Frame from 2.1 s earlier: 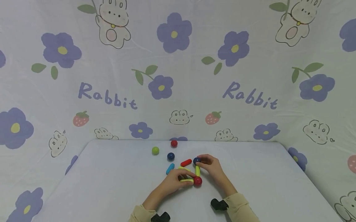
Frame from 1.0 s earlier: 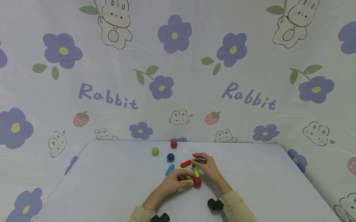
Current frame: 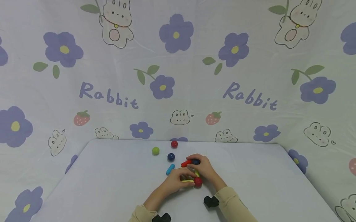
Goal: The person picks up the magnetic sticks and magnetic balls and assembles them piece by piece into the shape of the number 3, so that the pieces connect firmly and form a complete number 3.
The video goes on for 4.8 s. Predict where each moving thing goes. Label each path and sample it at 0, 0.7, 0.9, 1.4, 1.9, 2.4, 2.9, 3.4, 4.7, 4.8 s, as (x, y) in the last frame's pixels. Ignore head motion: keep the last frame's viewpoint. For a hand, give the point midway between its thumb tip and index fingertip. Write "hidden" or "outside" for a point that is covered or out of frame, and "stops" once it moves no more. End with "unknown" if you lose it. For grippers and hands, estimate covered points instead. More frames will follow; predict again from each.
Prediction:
red magnetic stick: (186, 163) (186, 162) (186, 162) (187, 162) (186, 168) (185, 167) (186, 165) (193, 152) (199, 154) (199, 154)
right hand: (189, 157) (190, 156) (189, 156) (193, 158) (193, 159) (188, 161) (188, 159) (194, 147) (201, 148) (201, 148)

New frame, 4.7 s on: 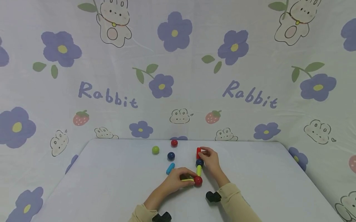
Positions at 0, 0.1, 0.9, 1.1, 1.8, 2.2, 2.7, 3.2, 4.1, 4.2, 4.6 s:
right hand: (201, 147) (201, 147) (201, 148) (200, 149) (199, 151) (198, 152) (198, 155) (197, 149) (181, 148) (180, 148) (178, 151)

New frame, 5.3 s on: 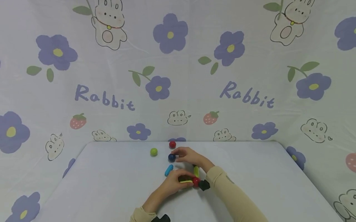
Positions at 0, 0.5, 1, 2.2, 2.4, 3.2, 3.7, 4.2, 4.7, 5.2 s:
dark blue magnetic ball: (172, 158) (173, 159) (175, 156) (191, 145) (191, 146) (194, 148) (196, 148) (193, 150) stops
left hand: (196, 174) (196, 174) (196, 174) (196, 174) (196, 174) (196, 174) (196, 174) (189, 162) (187, 164) (187, 166)
right hand: (177, 152) (177, 153) (179, 150) (193, 141) (194, 142) (196, 143) stops

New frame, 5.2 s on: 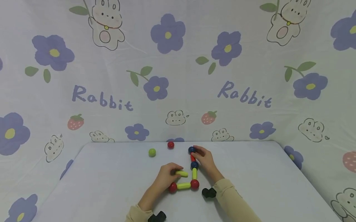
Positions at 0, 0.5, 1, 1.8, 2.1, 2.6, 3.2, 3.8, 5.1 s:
yellow-green magnetic stick: (181, 173) (181, 171) (179, 160) (179, 154) (180, 153) (180, 153) (182, 151) stops
left hand: (185, 166) (184, 165) (181, 156) (181, 150) (182, 150) (183, 150) (184, 148) (183, 147) (176, 141)

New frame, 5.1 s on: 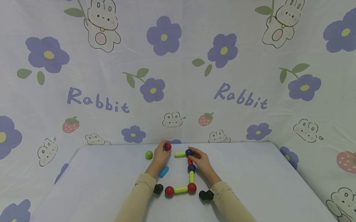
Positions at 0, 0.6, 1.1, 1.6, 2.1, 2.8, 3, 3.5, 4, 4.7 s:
red magnetic ball: (167, 147) (169, 149) (169, 149) (170, 152) stops
left hand: (173, 142) (173, 145) (173, 146) (175, 148) (176, 150) (176, 148) (175, 147) (172, 150) (171, 160) (169, 166)

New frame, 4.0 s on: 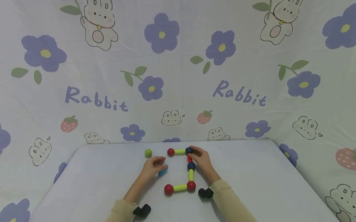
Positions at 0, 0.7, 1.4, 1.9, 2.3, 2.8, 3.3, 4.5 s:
light blue magnetic stick: (163, 171) (164, 169) (169, 169) (175, 167) (178, 167) stops
left hand: (170, 158) (169, 164) (173, 163) (179, 162) (183, 162) (184, 162) (185, 162) (169, 145)

